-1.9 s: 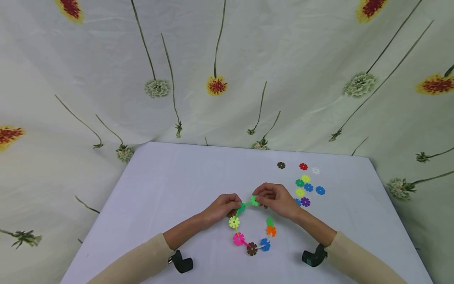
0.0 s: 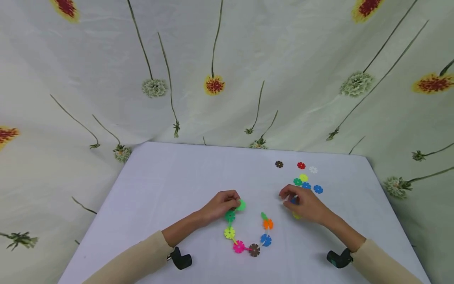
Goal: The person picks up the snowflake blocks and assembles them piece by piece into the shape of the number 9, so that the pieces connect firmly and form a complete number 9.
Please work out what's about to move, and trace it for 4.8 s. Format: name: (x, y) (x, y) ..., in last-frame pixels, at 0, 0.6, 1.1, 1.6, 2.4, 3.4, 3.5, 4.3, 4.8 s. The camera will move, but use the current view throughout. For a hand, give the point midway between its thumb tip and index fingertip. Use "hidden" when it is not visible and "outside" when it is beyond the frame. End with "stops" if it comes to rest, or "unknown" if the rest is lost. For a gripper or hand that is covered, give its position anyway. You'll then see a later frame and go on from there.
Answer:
blue snowflake block: (295, 201) (295, 201) (294, 199) (278, 195) (252, 205) (251, 207) (251, 207) (251, 206) (251, 204)
right hand: (272, 200) (284, 202) (282, 202) (268, 196) (244, 206) (244, 209) (244, 209) (244, 209) (250, 205)

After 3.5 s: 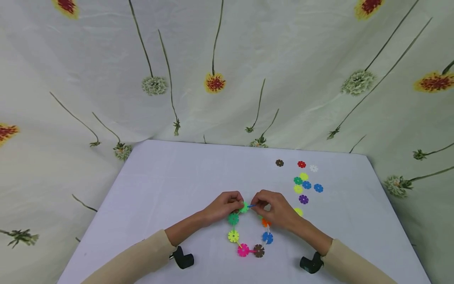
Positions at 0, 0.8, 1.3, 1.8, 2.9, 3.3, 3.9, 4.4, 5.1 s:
yellow snowflake block: (299, 212) (299, 212) (299, 212) (299, 212) (280, 206) (264, 207) (255, 207) stops
right hand: (244, 208) (244, 208) (250, 203) (286, 210) (270, 203) (256, 203) (247, 203) stops

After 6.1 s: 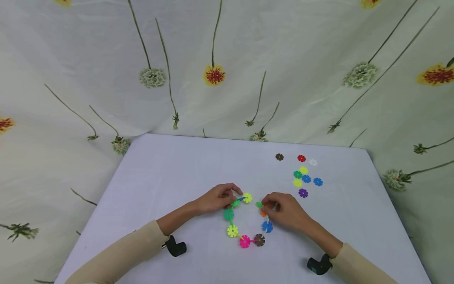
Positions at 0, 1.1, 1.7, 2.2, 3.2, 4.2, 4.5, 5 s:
purple snowflake block: (303, 192) (303, 192) (303, 192) (302, 192) (302, 191) (277, 189) (267, 191) (256, 196)
left hand: (230, 197) (235, 200) (241, 200) (237, 196) stops
right hand: (252, 208) (249, 207) (250, 206) (281, 192) (294, 190) (270, 188) (260, 190) (249, 196)

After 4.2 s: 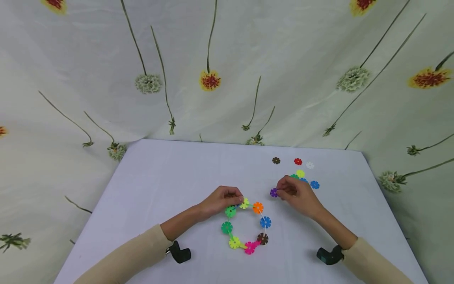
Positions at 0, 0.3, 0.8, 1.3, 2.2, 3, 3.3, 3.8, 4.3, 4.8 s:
purple snowflake block: (274, 192) (264, 195) (253, 200) (250, 204) (249, 204) (247, 204) (248, 204) stops
yellow snowflake block: (294, 186) (294, 186) (294, 186) (294, 186) hidden (295, 184) (292, 185) (279, 189) (265, 199) (258, 204)
right hand: (267, 191) (257, 193) (246, 200) (245, 204) (265, 192) (287, 185) (283, 185) (270, 187) (256, 195) (249, 200)

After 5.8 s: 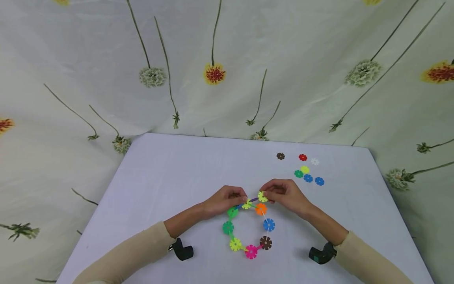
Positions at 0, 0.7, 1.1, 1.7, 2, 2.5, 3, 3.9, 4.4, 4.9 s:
yellow snowflake block: (262, 196) (260, 199) (260, 199) (257, 192) (260, 193) (258, 193) (258, 192) (255, 193) stops
dark green snowflake block: (299, 174) (299, 174) (299, 174) (299, 174) (299, 174) (299, 174) (299, 174) (299, 174) (298, 173) (282, 179)
left hand: (238, 201) (238, 202) (239, 202) (237, 199) (240, 197) (246, 192) (246, 193) (243, 194) stops
right hand: (253, 192) (252, 194) (251, 194) (255, 200) (256, 201) (256, 201) (256, 201) (285, 175) (289, 172) (274, 176)

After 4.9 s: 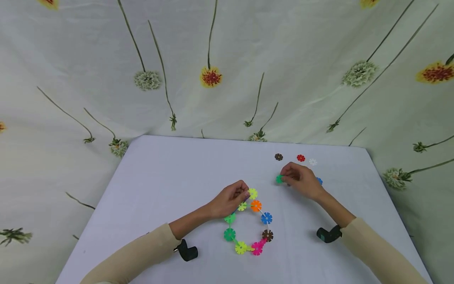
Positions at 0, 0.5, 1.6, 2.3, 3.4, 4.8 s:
light green snowflake block: (230, 219) (231, 219) (229, 224) (235, 228) (227, 225) (225, 224)
blue snowflake block: hidden hidden hidden (239, 221) (231, 218) (230, 217)
dark green snowflake block: (280, 180) (263, 186) (259, 196) (259, 194) (254, 195) (254, 195)
brown snowflake block: (279, 157) (279, 157) (279, 157) (279, 157) (278, 157) (273, 177)
right hand: (272, 176) (257, 184) (251, 193) (251, 193) (270, 160) (265, 173)

